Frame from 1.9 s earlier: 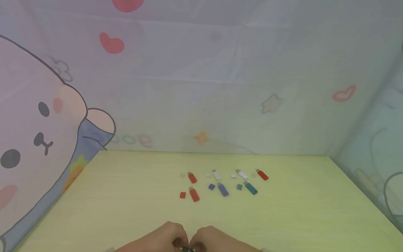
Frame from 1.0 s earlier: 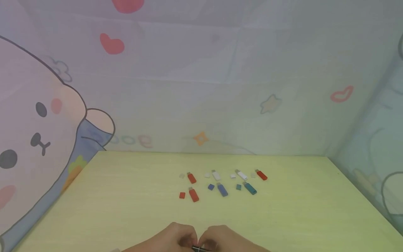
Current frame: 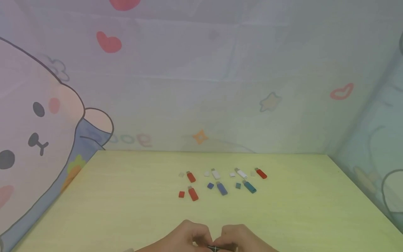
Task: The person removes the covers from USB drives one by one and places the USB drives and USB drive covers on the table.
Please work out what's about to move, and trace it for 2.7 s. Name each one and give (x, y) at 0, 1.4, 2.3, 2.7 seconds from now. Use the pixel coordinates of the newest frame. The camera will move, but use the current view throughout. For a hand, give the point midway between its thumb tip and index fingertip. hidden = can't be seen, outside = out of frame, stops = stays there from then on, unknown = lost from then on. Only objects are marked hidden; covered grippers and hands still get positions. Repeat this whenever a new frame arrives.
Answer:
black USB drive: (220, 250) (229, 242) (258, 200) (267, 191)
black USB cover: (212, 248) (217, 240) (227, 196) (237, 182)
left hand: (211, 242) (215, 234) (225, 195) (233, 180)
right hand: (208, 244) (216, 233) (249, 195) (255, 184)

